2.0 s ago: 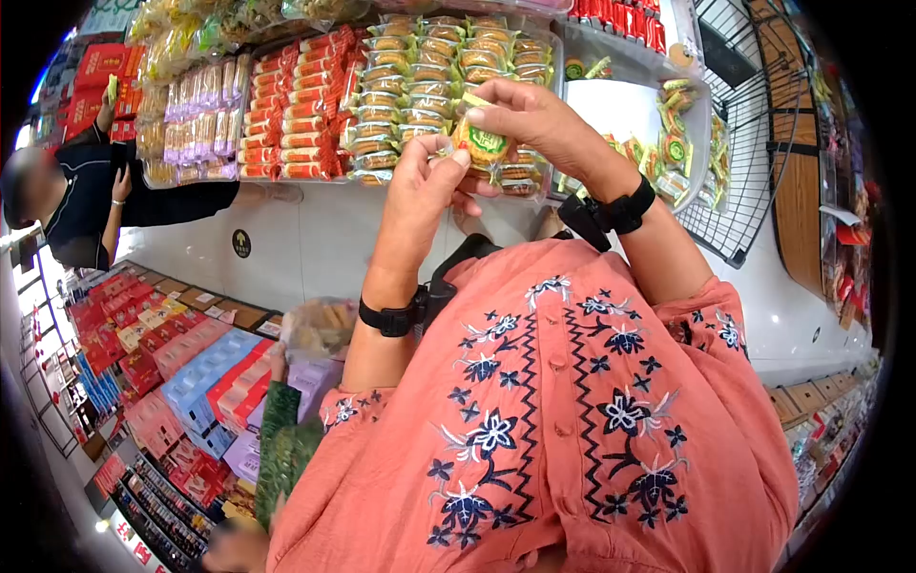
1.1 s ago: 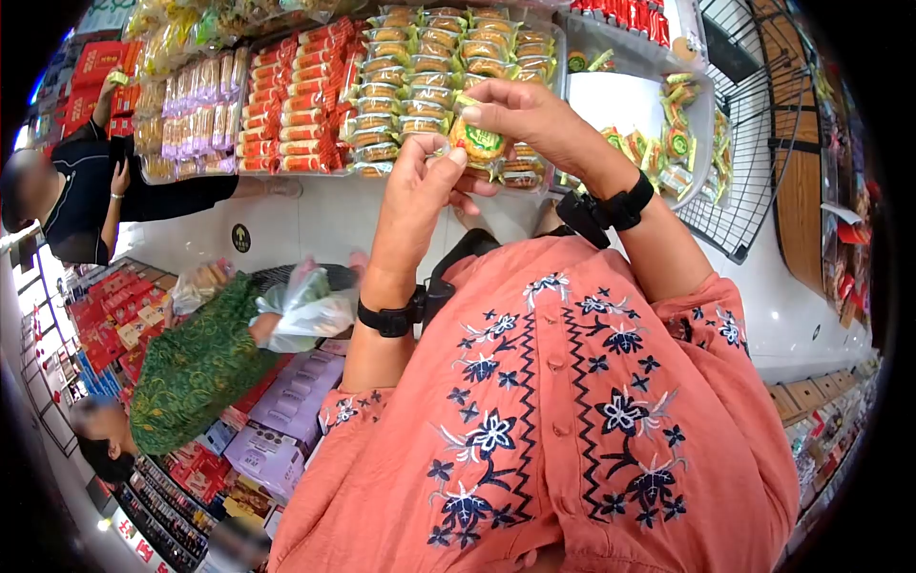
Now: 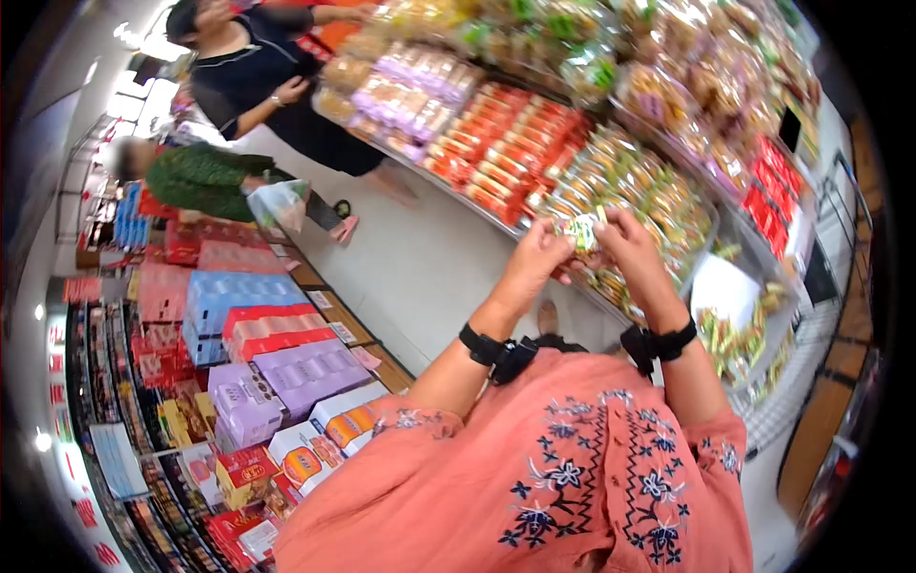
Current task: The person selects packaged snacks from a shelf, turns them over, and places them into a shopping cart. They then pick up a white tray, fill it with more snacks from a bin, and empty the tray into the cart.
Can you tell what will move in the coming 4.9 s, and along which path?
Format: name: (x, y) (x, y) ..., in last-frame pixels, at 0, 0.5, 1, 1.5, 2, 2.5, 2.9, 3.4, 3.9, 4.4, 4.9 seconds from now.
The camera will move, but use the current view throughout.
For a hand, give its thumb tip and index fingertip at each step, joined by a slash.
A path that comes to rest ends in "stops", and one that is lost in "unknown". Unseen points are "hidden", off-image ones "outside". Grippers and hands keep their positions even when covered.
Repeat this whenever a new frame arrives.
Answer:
round pastry packet with green label: (581, 231) (498, 211) (534, 219) (606, 262) (650, 260) stops
left hand: (571, 237)/(568, 225) (496, 217)/(495, 205) (521, 224)/(522, 210) (596, 265)/(601, 242) (625, 279)/(626, 267) (643, 285)/(639, 261) (646, 281)/(637, 264) (651, 274)/(641, 262) (658, 290)/(647, 278) (635, 299)/(623, 282) (649, 299)/(638, 280)
right hand: (600, 226)/(595, 219) (528, 238)/(516, 208) (558, 236)/(557, 226) (621, 271)/(625, 275) (664, 278)/(666, 280) (655, 273)/(657, 277) (652, 273)/(655, 272) (733, 303)/(730, 303) (749, 273)/(750, 256) (745, 254)/(741, 243) (764, 259)/(763, 254)

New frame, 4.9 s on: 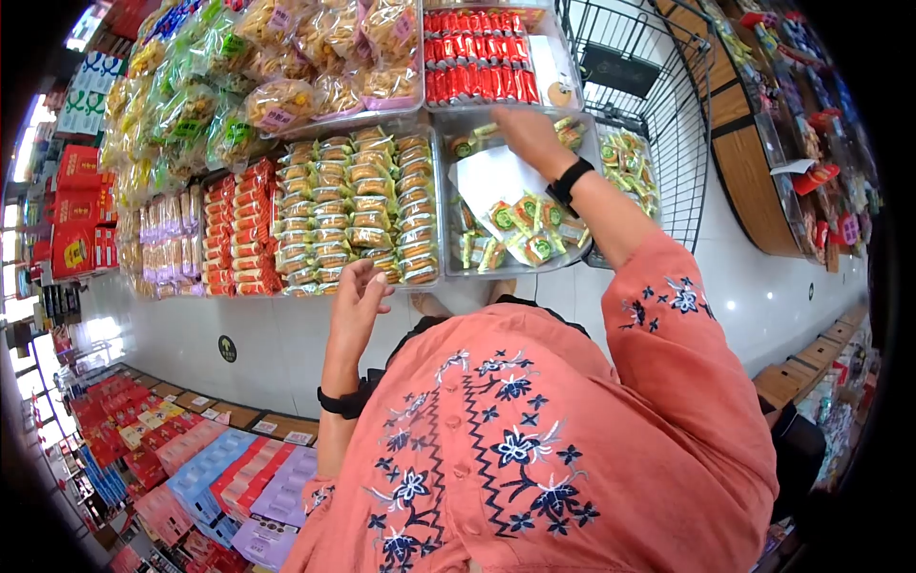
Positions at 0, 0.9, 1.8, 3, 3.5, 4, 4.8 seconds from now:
round pastry packet with green label: (488, 132) (433, 217) (393, 224) (368, 247) stops
left hand: (380, 274)/(372, 262) (409, 226)/(422, 215) (383, 250)/(391, 245) (373, 268)/(378, 256) (379, 268)/(381, 263) (375, 270)/(379, 270) (397, 265)/(402, 263)
right hand: (506, 120)/(501, 117) (473, 224)/(468, 225) (398, 239)/(399, 225) (379, 260)/(380, 247) (424, 230)/(425, 220) (559, 130)/(551, 119) (563, 129)/(563, 121)

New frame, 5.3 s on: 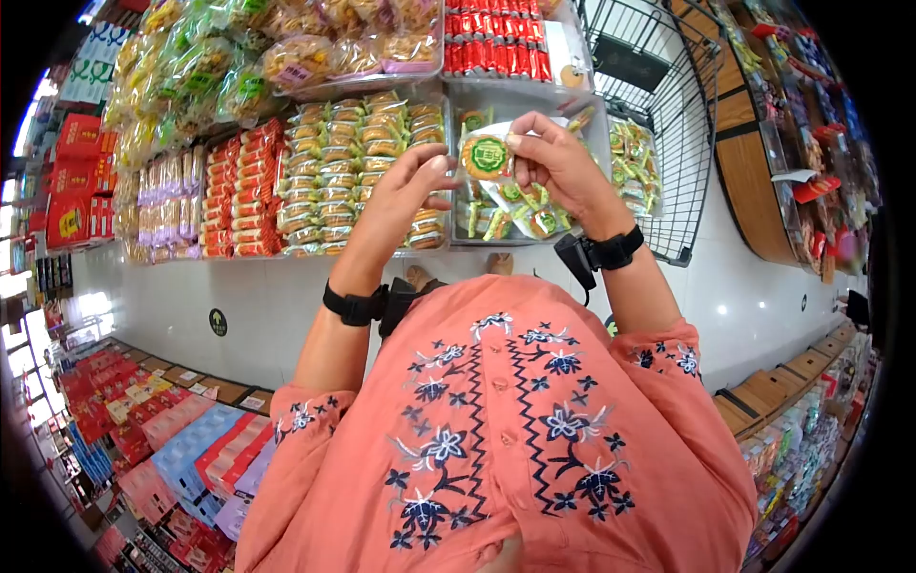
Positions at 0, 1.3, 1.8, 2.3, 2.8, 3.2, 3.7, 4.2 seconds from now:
round pastry packet with green label: (487, 156) (383, 194) (385, 213) (380, 231) (369, 229) stops
left hand: (439, 159)/(447, 151) (372, 206)/(372, 183) (376, 221)/(372, 185) (359, 252)/(356, 232) (378, 258)/(377, 238) (382, 243)/(380, 233) (387, 245)/(384, 241) (393, 249)/(388, 249)
right hand: (514, 138)/(514, 139) (419, 196)/(420, 192) (396, 221)/(396, 205) (401, 239)/(405, 220) (388, 243)/(394, 222) (388, 236)/(398, 221) (484, 190)/(488, 186) (506, 194)/(508, 178)

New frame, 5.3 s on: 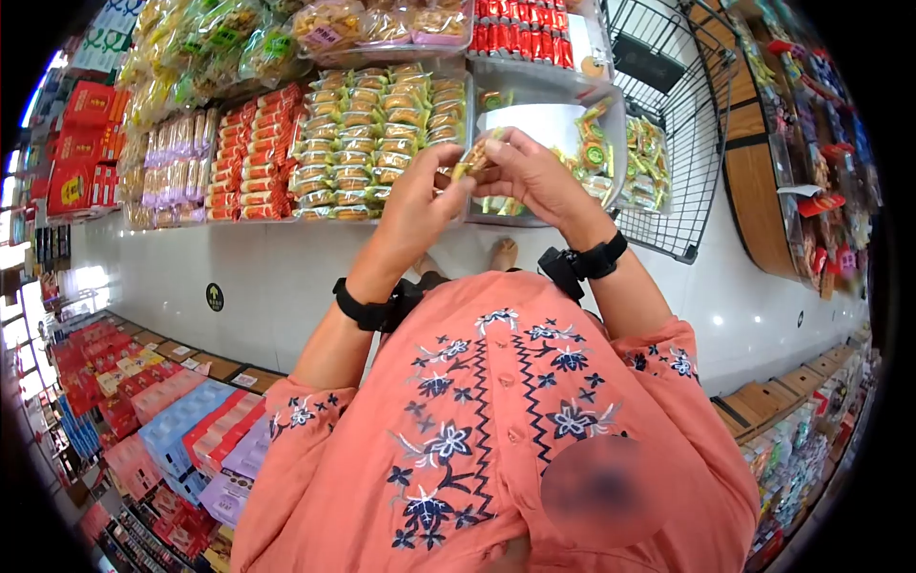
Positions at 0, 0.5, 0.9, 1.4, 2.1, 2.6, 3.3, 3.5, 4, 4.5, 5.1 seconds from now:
round pastry packet with green label: (472, 159) (417, 179) (387, 217) (397, 209) (400, 201) (397, 191) (396, 175) (396, 175) hidden hidden hidden
round pastry packet with green label: (494, 102) (494, 102) (494, 102) (494, 102) (494, 102) (494, 102) (496, 102) (497, 100) (514, 80) (562, 110) (551, 112)
left hand: (470, 184)/(462, 152) (398, 183)/(407, 175) (387, 230)/(385, 199) (378, 221)/(392, 206) (385, 213)/(390, 202) (397, 205)/(398, 189) (403, 190)/(400, 174) (412, 196)/(409, 182) (459, 188)/(450, 177) (535, 105)/(537, 101) (526, 108)/(533, 106)
right hand: (491, 142)/(480, 143) (441, 170)/(439, 175) (418, 229)/(414, 221) (421, 212)/(413, 207) (418, 210)/(419, 209) (454, 177)/(455, 176) (506, 92)/(504, 96) (507, 92)/(504, 98) (552, 82)/(530, 77) (624, 123)/(593, 113) (583, 117)/(577, 118)

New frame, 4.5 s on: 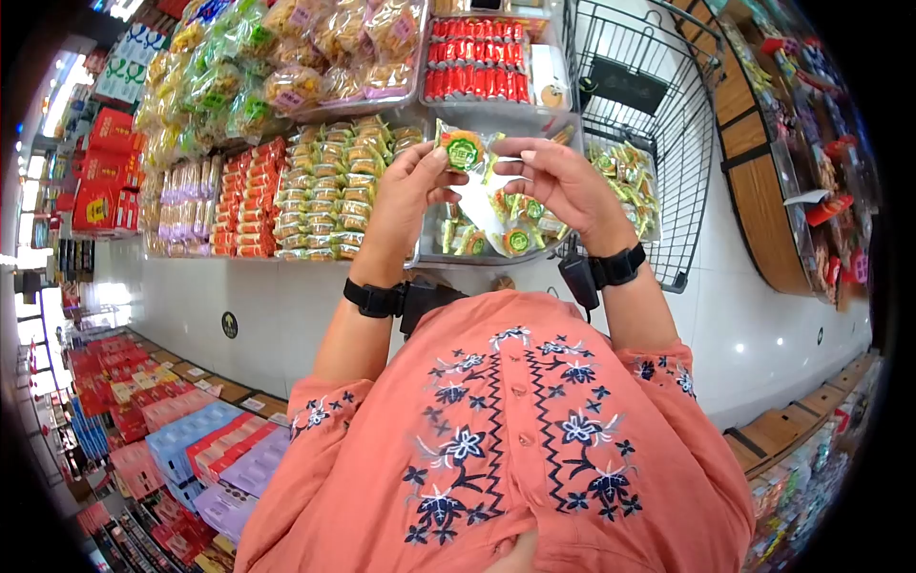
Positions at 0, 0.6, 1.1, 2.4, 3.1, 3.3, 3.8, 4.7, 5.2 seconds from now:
round pastry packet with green label: (461, 150) (451, 154) (415, 158) (394, 119) stops
round pastry packet with green label: hidden hidden (557, 139) (557, 139) (557, 139) (557, 139) (553, 142) (467, 154) (448, 156)
left hand: (438, 150)/(450, 144) (426, 155)/(442, 150) (402, 171)/(398, 148) (396, 149)/(389, 139) (409, 135)/(395, 120) (415, 140)/(401, 128) (419, 178)/(414, 167) (470, 162)/(460, 140) (427, 154)/(438, 155)
right hand: (531, 151)/(501, 147) (488, 153)/(489, 155) (455, 160)/(452, 155) (415, 115)/(419, 113) (417, 117)/(420, 113) (433, 120)/(434, 116) (562, 140)/(555, 133) (493, 143)/(481, 143) (488, 129)/(479, 135)

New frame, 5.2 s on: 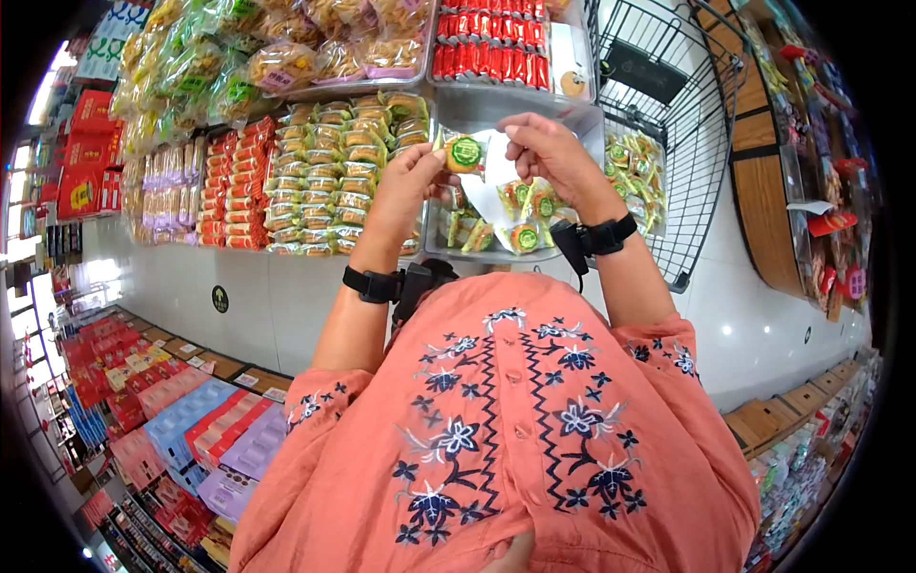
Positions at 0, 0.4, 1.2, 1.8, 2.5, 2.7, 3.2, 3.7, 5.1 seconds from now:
round pastry packet with green label: (462, 152) (449, 152) (407, 119) stops
left hand: (441, 152)/(452, 151) (427, 154)/(438, 149) (402, 137)/(395, 115) (404, 119)/(414, 101) (407, 113)/(416, 103) (408, 116)/(414, 100) (406, 120)/(409, 101) (389, 130)/(381, 110) (421, 128)/(400, 117)
right hand: (512, 128)/(500, 131) (476, 147)/(474, 156) (454, 151)/(452, 147) (447, 162)/(444, 160) (563, 147)/(557, 146) (573, 151)/(569, 147) (571, 149)/(572, 137) (558, 155)/(566, 146) (570, 144)/(573, 130)

